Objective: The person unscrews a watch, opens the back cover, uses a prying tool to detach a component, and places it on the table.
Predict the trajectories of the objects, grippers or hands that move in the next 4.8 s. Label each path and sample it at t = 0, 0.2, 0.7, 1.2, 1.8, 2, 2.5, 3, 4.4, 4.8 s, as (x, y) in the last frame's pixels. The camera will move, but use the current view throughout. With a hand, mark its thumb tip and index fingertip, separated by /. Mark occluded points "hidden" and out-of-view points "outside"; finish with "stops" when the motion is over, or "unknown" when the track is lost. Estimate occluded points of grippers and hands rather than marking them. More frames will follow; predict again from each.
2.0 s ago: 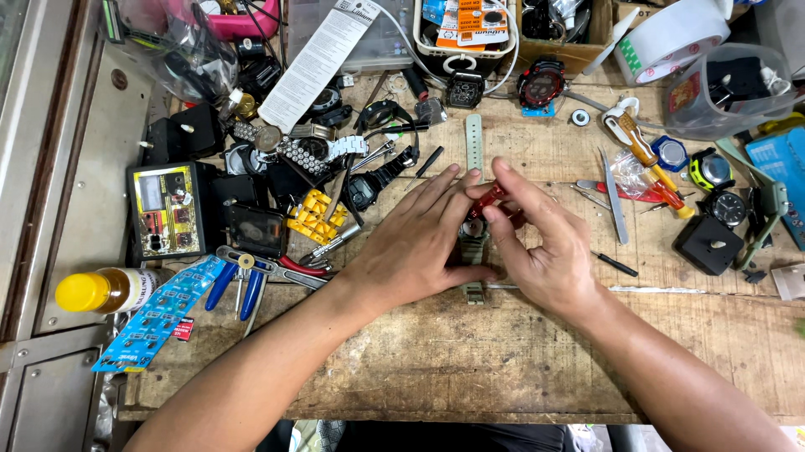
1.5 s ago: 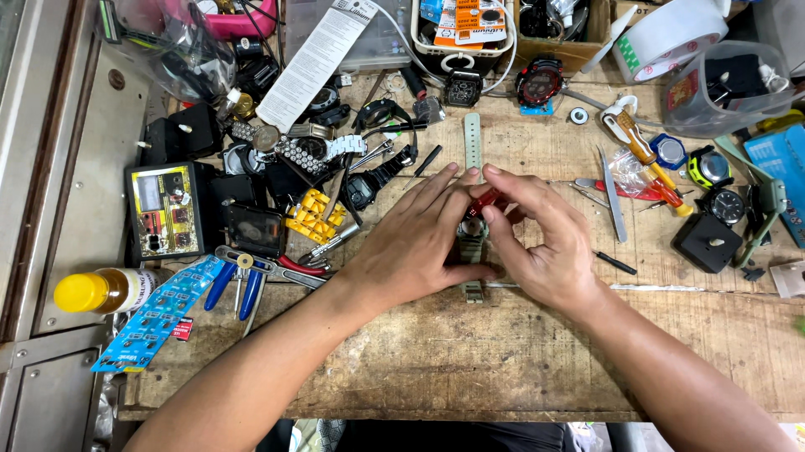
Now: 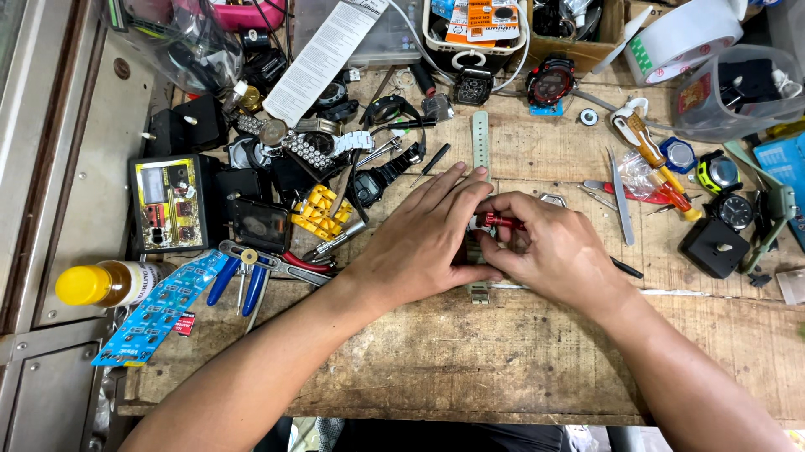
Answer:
red precision screwdriver: (498, 221) (496, 223) (494, 227) (495, 227) (546, 219) (589, 201) (565, 294) (632, 198) (529, 212) (521, 218)
left hand: (497, 282)/(487, 189) (499, 281)/(488, 188) (498, 283)/(487, 187) (498, 279)/(488, 187) (470, 264)/(485, 156) (461, 262)/(481, 162) (427, 220)/(477, 195) (496, 254)/(487, 206) (490, 281)/(477, 236) (491, 281)/(477, 240)
right hand: (489, 240)/(489, 211) (491, 235)/(492, 218) (487, 235)/(490, 220) (488, 237)/(493, 224) (523, 209)/(515, 175) (543, 185)/(577, 142) (525, 339)/(487, 246) (605, 219)/(576, 220) (524, 224)/(544, 166) (520, 233)/(540, 195)

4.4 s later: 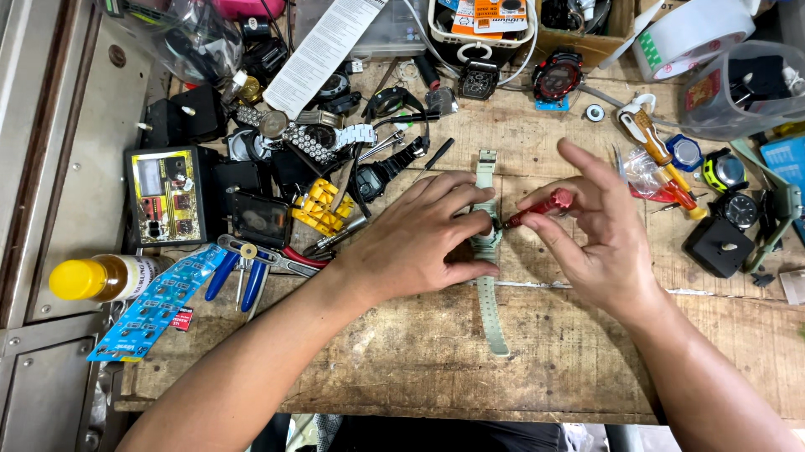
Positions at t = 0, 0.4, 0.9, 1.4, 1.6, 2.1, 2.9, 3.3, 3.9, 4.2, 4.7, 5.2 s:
red precision screwdriver: (536, 210) (528, 216) (524, 218) (517, 222) (514, 221) (519, 218) (522, 217) (520, 220) (521, 220) (521, 223) (529, 216) (532, 217)
left hand: (495, 279)/(481, 234) (496, 279)/(482, 237) (498, 281)/(489, 219) (498, 282)/(487, 221) (498, 280)/(490, 218) (497, 280)/(491, 211) (499, 283)/(494, 215) (499, 282)/(491, 212) (499, 282)/(489, 221) (501, 281)/(489, 222) (498, 282)/(482, 231) (507, 265)/(488, 227)
right hand: (531, 222)/(553, 163) (526, 231)/(548, 193) (522, 223)/(536, 201) (516, 225)/(532, 204) (523, 226)/(528, 203) (527, 225)/(535, 197) (518, 229)/(532, 202) (526, 228)/(535, 203) (535, 221)/(539, 207) (524, 228)/(538, 209) (536, 223)/(543, 191) (546, 222)/(545, 184)

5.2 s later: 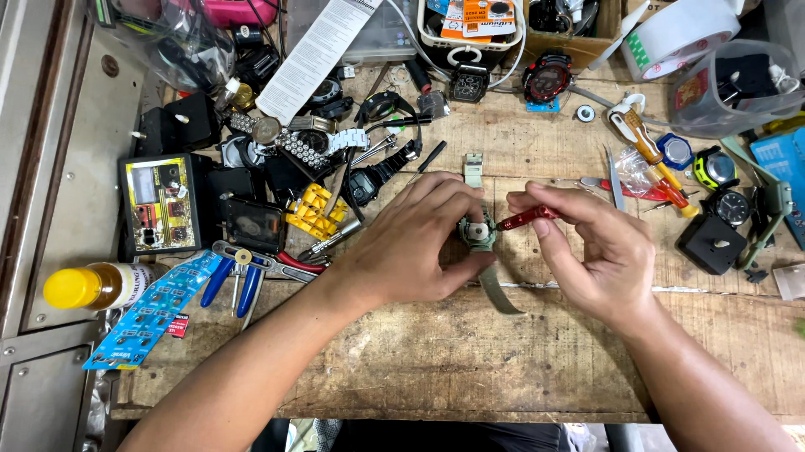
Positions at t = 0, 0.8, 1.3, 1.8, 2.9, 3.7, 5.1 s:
pale green wristwatch: (478, 232) (483, 234) (486, 233) (487, 233) (487, 237) (487, 234) (500, 240)
red precision screwdriver: (523, 218) (525, 219) (524, 220) (526, 214) (519, 225) (518, 221) (575, 204)
small white plastic watch insert: (477, 231) hidden hidden hidden hidden hidden (505, 230)
left hand: (500, 266)/(482, 228) (489, 244)/(475, 229) (473, 238)/(481, 215) (471, 236)/(483, 218) (474, 236)/(481, 225) (466, 238)/(483, 221) (500, 239)/(487, 228)
right hand: (537, 222)/(535, 185) (532, 223)/(531, 194) (530, 224)/(533, 195) (538, 218)/(542, 184) (528, 231)/(533, 201) (528, 227)/(527, 199) (558, 219)/(580, 182)

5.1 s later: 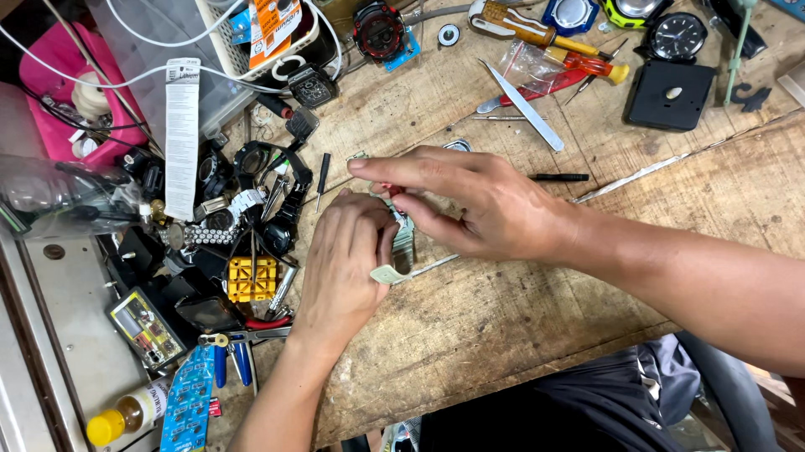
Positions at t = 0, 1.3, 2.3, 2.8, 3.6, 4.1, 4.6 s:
pale green wristwatch: (401, 230) (400, 221) (384, 229) (382, 231) (379, 238) stops
red precision screwdriver: (391, 192) (415, 173) (434, 192) (430, 195) (424, 206) stops
small white plastic watch insert: (400, 218) (401, 216) (383, 217) (374, 216) (370, 225) stops
left hand: (396, 231)/(383, 224) (394, 233)/(386, 223) (382, 231)/(376, 221) (380, 229)/(364, 196) (376, 231)/(375, 211) stops
right hand: (395, 208)/(364, 178) (410, 185)/(384, 154) (403, 209)/(399, 211) (402, 210)/(395, 211) (396, 226)/(389, 218) (399, 226)/(390, 219) (400, 223)/(396, 217)

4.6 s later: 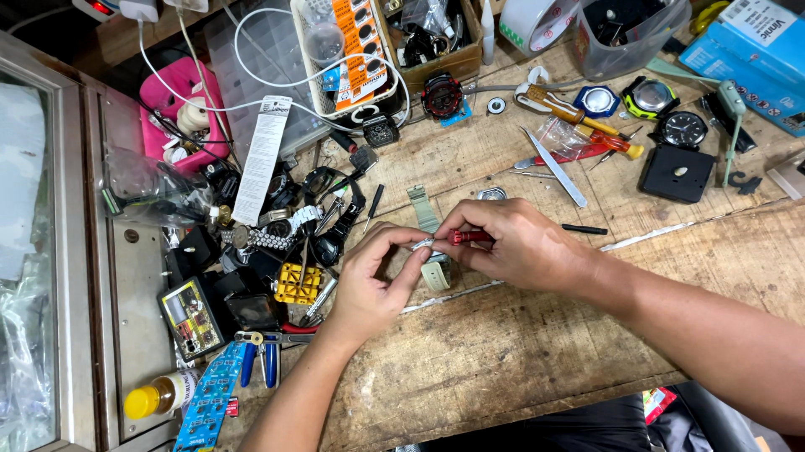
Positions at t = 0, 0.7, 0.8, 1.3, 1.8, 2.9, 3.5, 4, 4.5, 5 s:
red precision screwdriver: (470, 236) (469, 231) (469, 230) (471, 231) (467, 234) (469, 225) (508, 194) (502, 187) (461, 237) (456, 245)
small white plastic watch insert: (423, 245) (425, 239) (425, 237) (426, 239) (424, 244) (426, 241) (427, 243) (418, 240) (404, 228) (407, 233)
left hand: (429, 249)/(430, 237) (429, 249)/(423, 224) (428, 249)/(420, 219) (430, 251)/(426, 217) (429, 252)/(427, 235) (427, 250)/(423, 235) (432, 252)/(427, 231) (424, 248)/(415, 225) (406, 238)/(394, 222) (411, 241)/(399, 228)
right hand: (446, 248)/(444, 242) (442, 244)/(434, 231) (443, 244)/(435, 229) (447, 248)/(440, 235) (446, 246)/(436, 238) (450, 235)/(456, 230) (501, 205)/(506, 206) (491, 192)/(483, 193) (429, 244)/(421, 228) (427, 249)/(424, 238)

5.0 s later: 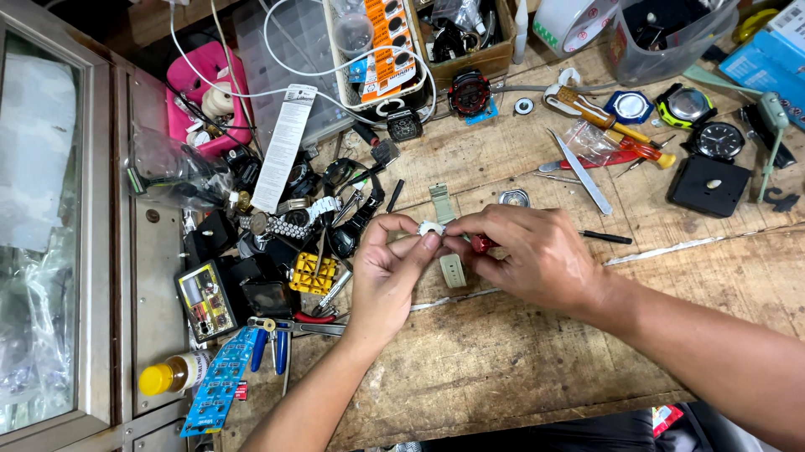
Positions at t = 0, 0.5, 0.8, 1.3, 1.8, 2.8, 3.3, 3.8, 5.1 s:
pale green wristwatch: (449, 251) (449, 251) (449, 251) (449, 251) (449, 251) (449, 251) (463, 253) (452, 249) (457, 233)
red precision screwdriver: (482, 244) (481, 245) (482, 240) (478, 243) (474, 245) (521, 198) (504, 230) (504, 237) (496, 246)
small white plastic watch insert: (431, 229) (431, 229) (434, 231) (432, 226) (439, 231) (447, 233) (468, 236) (451, 248) hidden
left hand: (434, 237)/(423, 223) (435, 239)/(419, 227) (432, 242)/(416, 235) (432, 239)/(420, 224) (443, 246)/(434, 212) (447, 252)/(441, 217) (461, 263)/(447, 215) (466, 287)/(452, 226) (419, 246)/(428, 224)
right hand: (451, 246)/(450, 235) (453, 247)/(451, 235) (452, 242)/(453, 229) (451, 244)/(449, 232) (451, 250)/(458, 237) (499, 200)/(523, 194) (474, 242)/(479, 236) (494, 246)/(503, 233) (490, 254)/(496, 252)

